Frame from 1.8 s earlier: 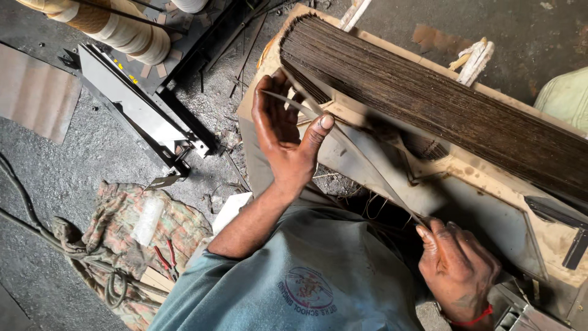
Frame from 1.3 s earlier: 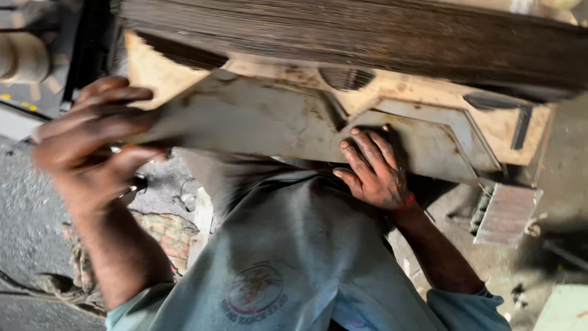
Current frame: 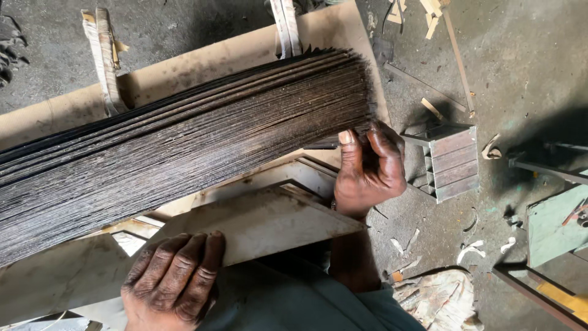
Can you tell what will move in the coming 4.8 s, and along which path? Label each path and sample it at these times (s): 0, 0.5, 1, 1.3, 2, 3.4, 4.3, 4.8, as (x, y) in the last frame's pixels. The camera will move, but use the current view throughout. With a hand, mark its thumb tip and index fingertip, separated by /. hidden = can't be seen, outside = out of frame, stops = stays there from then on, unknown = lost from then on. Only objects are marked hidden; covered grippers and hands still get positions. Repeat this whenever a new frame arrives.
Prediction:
long notched grey metal sheet: (142, 262) (143, 255) (151, 250) (149, 246) (220, 189) (233, 180) (229, 172) (140, 199)
left hand: (206, 257)/(217, 232) (223, 241)/(225, 228) (225, 243)/(225, 226) (213, 258)/(217, 218) (253, 187)/(259, 162) (268, 181)/(270, 162) (264, 171)/(268, 153) (161, 199)/(146, 199)
right hand: (349, 133)/(372, 129) (311, 142)/(378, 128) (340, 136)/(372, 129) (336, 135)/(368, 127) (349, 143)/(370, 129) (343, 160)/(366, 131) (338, 126)/(365, 114) (412, 130)/(422, 120)

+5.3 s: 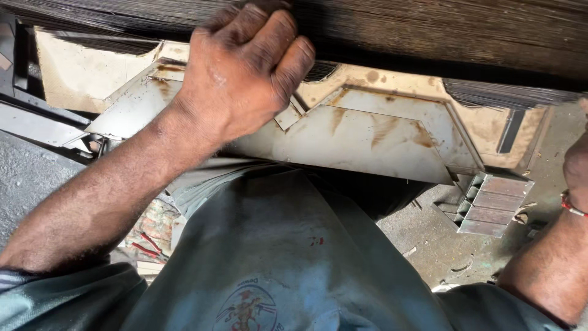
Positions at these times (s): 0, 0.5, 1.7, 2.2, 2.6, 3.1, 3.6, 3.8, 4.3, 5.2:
long notched grey metal sheet: (299, 57) (287, 88) (286, 68) (288, 69) (289, 77) (289, 65) (288, 68) (288, 65) (275, 54) (275, 57)
knife with black handle: (513, 124) (513, 124) hidden hidden (349, 126) (355, 118) (347, 127) (359, 121) (552, 156) (475, 145)
left hand: (286, 62)/(293, 47) (252, 74)/(262, 65) (256, 58)/(262, 51) (250, 56)/(260, 52) (241, 74)/(255, 68) (254, 67)/(263, 46) (246, 61)/(260, 56) (252, 45)/(261, 54) (247, 59)/(263, 41) (200, 36)/(184, 56)
right hand: (565, 108)/(553, 105) (549, 111)/(530, 112) (400, 141)/(407, 134) (412, 132)/(401, 117) (362, 153)/(354, 135) (368, 140)/(359, 124) (361, 148)/(352, 135) (374, 140)/(367, 125) (494, 142)/(510, 136) (512, 93)/(526, 99)

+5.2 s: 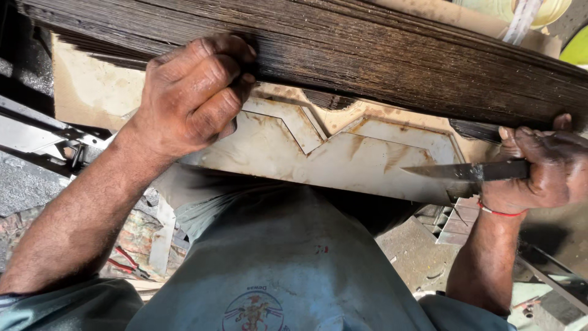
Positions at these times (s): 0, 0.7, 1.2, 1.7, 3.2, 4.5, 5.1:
long notched grey metal sheet: (308, 87) (314, 101) (318, 102) hidden hidden hidden hidden
knife with black handle: (470, 172) (441, 177) (438, 176) (424, 155) (352, 150) (395, 141) (399, 136)
left hand: (253, 70)/(240, 89) (235, 82)/(221, 97) (230, 86)/(224, 94) (236, 78)/(232, 79) (232, 92)/(227, 92) (229, 111)/(221, 103) (224, 116)/(224, 103)
right hand: (507, 132)/(519, 138) (481, 140)/(492, 148) (481, 141)/(482, 144) (464, 131)/(479, 133) (375, 127)/(388, 124) (405, 157)/(405, 149) (427, 168)/(405, 145)

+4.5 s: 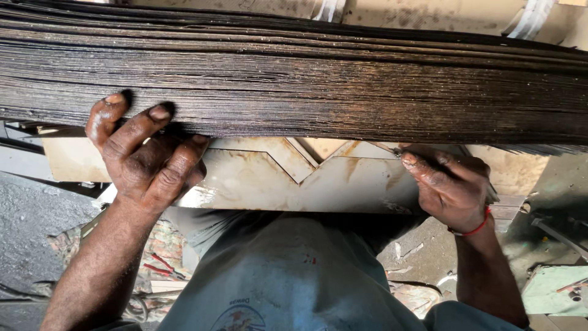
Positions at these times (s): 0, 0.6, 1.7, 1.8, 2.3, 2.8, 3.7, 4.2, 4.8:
long notched grey metal sheet: hidden hidden (299, 196) (300, 199) (269, 206) (182, 155) (39, 146) (27, 153) (19, 149)
knife with black handle: (397, 152) (396, 155) (425, 128) (425, 128) hidden hidden hidden hidden hidden
left hand: (212, 147)/(195, 150) (208, 151)/(197, 151) (222, 138)/(214, 129) (214, 129)/(215, 120) (187, 229)/(187, 199) (98, 138)/(32, 123) (107, 128)/(61, 126) (103, 125)/(73, 137) (113, 123)/(106, 159)
right hand: (411, 165)/(408, 159) (432, 184)/(404, 163) (423, 154)/(423, 145) (365, 190)/(374, 175) (393, 197)/(379, 179) (260, 149)/(257, 125) (187, 148)/(184, 119) (179, 149)/(174, 120) (173, 145)/(167, 123)

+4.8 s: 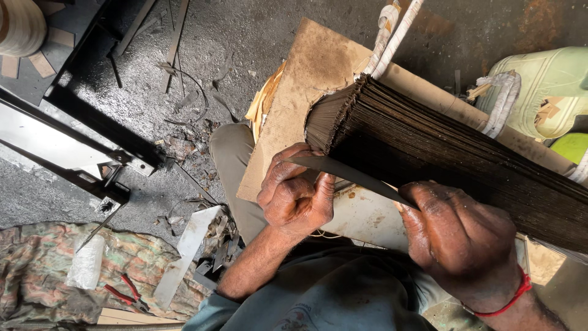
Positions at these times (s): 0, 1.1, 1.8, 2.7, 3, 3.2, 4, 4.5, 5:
long notched grey metal sheet: (418, 204) (421, 200) (416, 209) (445, 223) (433, 201) (436, 199) (430, 199) (476, 219) (477, 234)
left hand: (336, 168)/(309, 193) (333, 171)/(305, 194) (331, 181)/(302, 186) (290, 164)/(295, 120) (297, 130)/(296, 122) (276, 125)/(284, 125) (245, 139)/(248, 127) (449, 220)/(470, 210) (444, 221)/(455, 230)
right hand: (409, 205)/(414, 189) (410, 203)/(407, 187) (403, 220)/(396, 202) (442, 214)/(470, 202) (469, 228)/(497, 225) (490, 227)/(510, 216) (511, 229)/(518, 227) (477, 251)/(499, 253) (474, 247)/(472, 242)

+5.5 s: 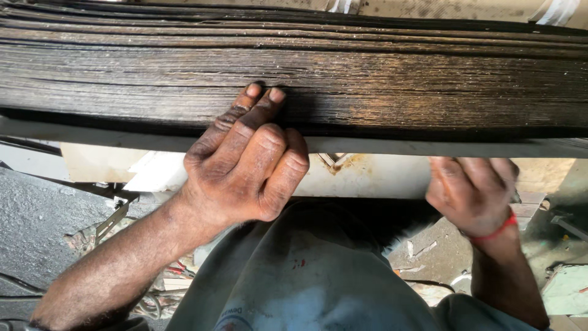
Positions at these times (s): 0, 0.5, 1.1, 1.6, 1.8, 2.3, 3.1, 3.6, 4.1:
long notched grey metal sheet: (322, 145) (301, 123) (289, 114) (291, 122) (303, 121) (303, 121) hidden hidden hidden
knife with black handle: hidden (571, 180) (551, 147) stops
left hand: (281, 129)/(284, 142) (280, 134)/(290, 125) (144, 127)/(82, 107) (168, 127)/(118, 125) (186, 128)/(138, 120) (203, 121)/(157, 119) (199, 124)/(160, 122) (196, 117)/(154, 130) (256, 178)/(227, 123)
right hand: (444, 160)/(433, 149) (560, 162)/(568, 164) (433, 118)/(423, 123) (444, 125)/(431, 138) (448, 124)/(435, 131) (465, 128)/(444, 129) (483, 125)/(485, 135) (490, 124)/(488, 133) (350, 184)/(356, 130)

